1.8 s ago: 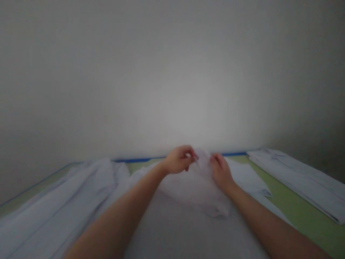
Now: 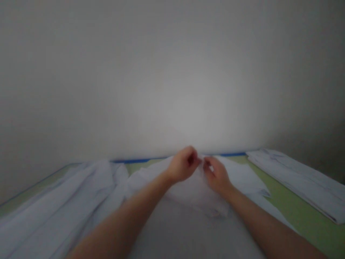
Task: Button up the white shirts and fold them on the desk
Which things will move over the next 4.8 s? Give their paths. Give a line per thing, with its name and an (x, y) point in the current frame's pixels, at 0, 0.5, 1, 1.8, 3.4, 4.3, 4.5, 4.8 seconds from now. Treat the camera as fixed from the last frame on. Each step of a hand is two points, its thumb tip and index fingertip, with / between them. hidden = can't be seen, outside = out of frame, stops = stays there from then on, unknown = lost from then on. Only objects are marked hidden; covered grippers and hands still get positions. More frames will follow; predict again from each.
white shirt: (194, 206) (195, 207) (195, 209) (195, 209) (195, 213) (201, 219) (201, 217) (202, 211)
left hand: (198, 161)/(195, 160) (201, 162)/(200, 160) (201, 163)/(199, 162) (197, 163)/(194, 160) (208, 173)/(204, 172) (94, 144)/(86, 150) unknown

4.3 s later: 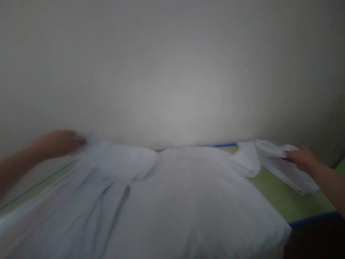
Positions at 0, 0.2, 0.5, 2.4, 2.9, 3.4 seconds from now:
white shirt: (194, 201) (194, 199) (192, 193) hidden hidden (204, 183)

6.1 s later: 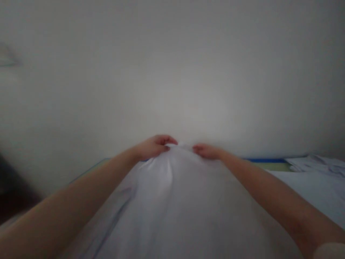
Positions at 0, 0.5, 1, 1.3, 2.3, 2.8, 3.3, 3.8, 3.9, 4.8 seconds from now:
white shirt: (202, 209) (184, 221) (193, 225) (200, 223) (220, 219) (224, 224) (230, 232) (240, 243) (241, 245) (219, 228)
left hand: (170, 152)/(177, 146) (158, 162)/(169, 155) (147, 208)/(163, 206) (156, 194)/(158, 196) unknown

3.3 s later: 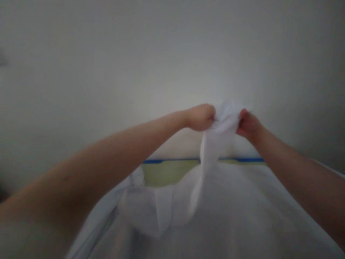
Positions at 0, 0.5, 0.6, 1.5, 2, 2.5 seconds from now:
white shirt: (221, 212) (228, 217) (228, 219) (212, 213) (219, 206) (226, 228)
left hand: (211, 116)/(216, 119) (166, 258)/(177, 220) (159, 252)/(168, 236) (183, 171)/(187, 168) (175, 157)/(178, 161) (150, 175)/(162, 167)

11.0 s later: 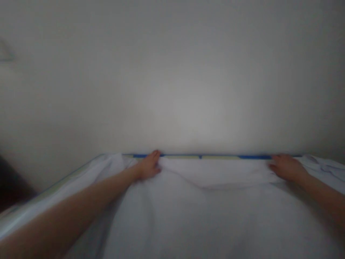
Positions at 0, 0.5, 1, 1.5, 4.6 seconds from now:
white shirt: (210, 205) (210, 204) (212, 207) (210, 208) (207, 184)
left hand: (163, 170)/(162, 155) (178, 177)/(178, 164) unknown
right hand: (268, 165)/(269, 160) (267, 174)/(263, 166) (272, 163)/(270, 161) (238, 175)/(236, 165) outside

